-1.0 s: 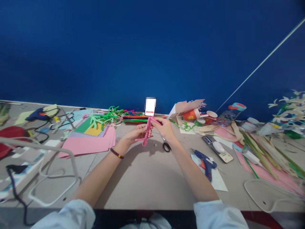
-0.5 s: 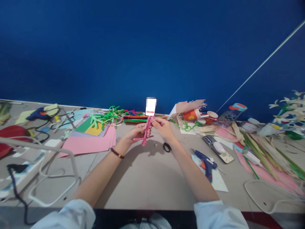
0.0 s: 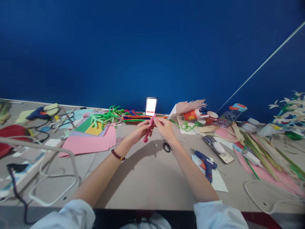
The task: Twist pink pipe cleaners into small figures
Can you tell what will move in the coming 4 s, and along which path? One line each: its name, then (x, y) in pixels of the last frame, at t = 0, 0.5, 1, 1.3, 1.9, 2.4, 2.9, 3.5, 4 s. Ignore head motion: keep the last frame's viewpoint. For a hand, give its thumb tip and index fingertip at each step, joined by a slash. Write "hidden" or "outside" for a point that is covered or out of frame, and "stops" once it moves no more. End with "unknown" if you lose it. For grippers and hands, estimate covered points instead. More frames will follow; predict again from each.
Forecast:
pink pipe cleaner figure: (150, 128) (150, 123) (147, 129) (146, 135) (148, 129) (154, 131) (149, 126) (152, 137) (152, 124)
left hand: (152, 124)/(153, 126) (153, 122)/(151, 125) (150, 119)/(150, 126) (151, 123)/(146, 133) (151, 123)/(151, 120) (154, 127)/(154, 124) (152, 123)/(153, 124) (157, 129)/(155, 132) (151, 122)/(154, 123)

